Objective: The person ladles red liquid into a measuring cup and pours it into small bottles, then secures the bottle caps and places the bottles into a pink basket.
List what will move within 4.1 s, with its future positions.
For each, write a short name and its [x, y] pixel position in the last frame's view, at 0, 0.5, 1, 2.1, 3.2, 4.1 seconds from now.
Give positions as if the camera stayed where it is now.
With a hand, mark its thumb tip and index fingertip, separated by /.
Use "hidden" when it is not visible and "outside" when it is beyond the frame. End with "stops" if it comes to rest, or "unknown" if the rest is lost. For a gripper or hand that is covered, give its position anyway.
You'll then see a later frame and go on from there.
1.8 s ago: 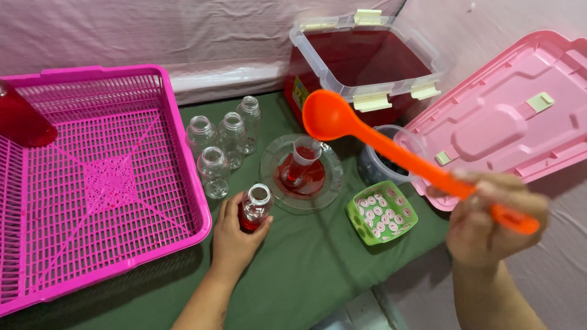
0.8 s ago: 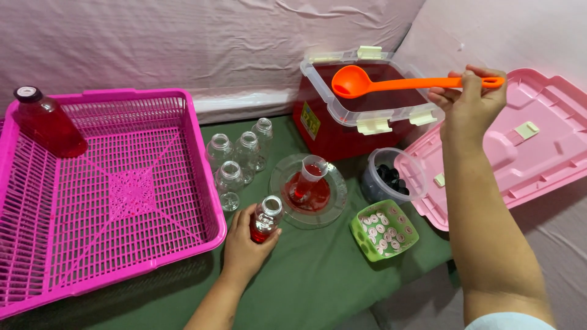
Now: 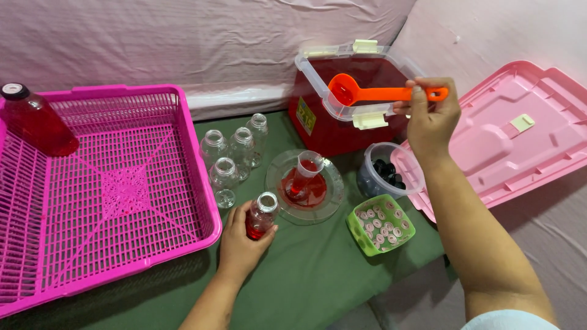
orange plastic ladle: [383, 94] [414, 81] [430, 81] [389, 165] [395, 160] [391, 106]
right hand: [417, 86]/[419, 84] [472, 72]/[473, 69] [505, 75]/[513, 71] [452, 183]/[458, 180] [472, 170]/[477, 164] [409, 156]/[412, 154]

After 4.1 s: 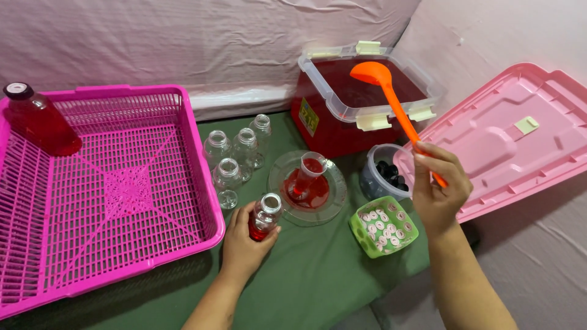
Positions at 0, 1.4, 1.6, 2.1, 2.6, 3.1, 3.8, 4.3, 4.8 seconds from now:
orange plastic ladle: [397, 108] [338, 215] [339, 229] stops
small clear bottle with red liquid: [265, 216] [267, 215] [267, 215] [269, 209] [274, 210] stops
right hand: [414, 158]/[417, 157] [350, 266]/[358, 250] [347, 222]/[364, 194] [297, 176]/[314, 157] [305, 189]/[304, 156] [302, 191]/[298, 161] [302, 190]/[295, 159] [303, 189]/[296, 157] [306, 187]/[297, 155]

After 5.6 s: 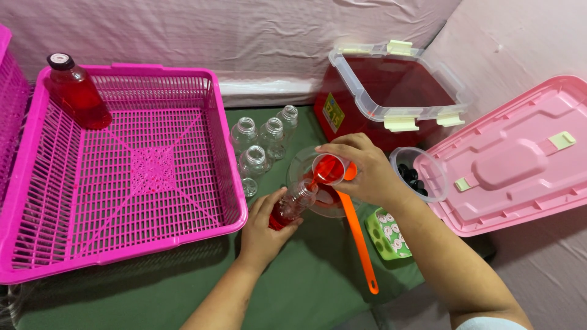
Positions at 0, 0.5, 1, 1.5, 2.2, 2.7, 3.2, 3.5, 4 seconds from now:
right hand: [323, 180]/[321, 149] [326, 178]/[319, 150] [324, 178]/[318, 151] [323, 179]/[317, 152] [325, 179]/[316, 154] [325, 180]/[315, 155] [321, 179]/[312, 160] [319, 177]/[308, 163] [324, 175]/[326, 139]

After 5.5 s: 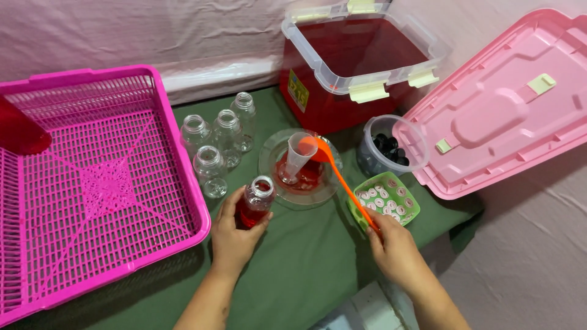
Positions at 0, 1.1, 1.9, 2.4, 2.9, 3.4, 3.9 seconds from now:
orange plastic ladle: [343, 182] [465, 99] [403, 58] [439, 33] [436, 67] [409, 125] [399, 137]
right hand: [370, 230]/[363, 210] [549, 133]/[565, 131] [460, 52]/[464, 46] [517, 24]/[523, 16] [534, 58]/[543, 48] [491, 117]/[496, 114] [476, 132]/[481, 130]

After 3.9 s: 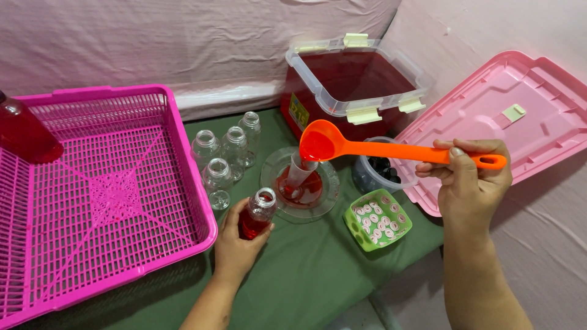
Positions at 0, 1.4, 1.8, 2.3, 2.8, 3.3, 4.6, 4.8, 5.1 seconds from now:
orange plastic ladle: [390, 150] [386, 161] [376, 170] [367, 188] [374, 187] [340, 204] [329, 225] stops
right hand: [456, 150]/[459, 148] [443, 177]/[452, 175] [434, 199]/[433, 198] [413, 233]/[412, 235] [412, 229]/[409, 228] [361, 242]/[357, 243] [286, 175]/[300, 151] [288, 179]/[293, 147] [287, 183]/[283, 154]

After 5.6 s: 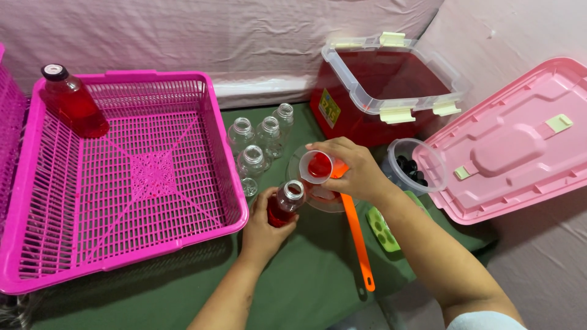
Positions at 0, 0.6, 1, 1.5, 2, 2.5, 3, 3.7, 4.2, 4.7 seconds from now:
clear conical measuring cup: [317, 167] [313, 170] [314, 170] [315, 169] [315, 168] [314, 170] [313, 170] [332, 162] stops
right hand: [312, 179]/[310, 149] [306, 186]/[302, 153] [307, 183]/[303, 151] [309, 179]/[302, 149] [309, 177]/[302, 149] [309, 177]/[301, 152] [307, 187]/[304, 152] [325, 173]/[338, 147] [412, 200]/[413, 183] [438, 174]/[441, 162]

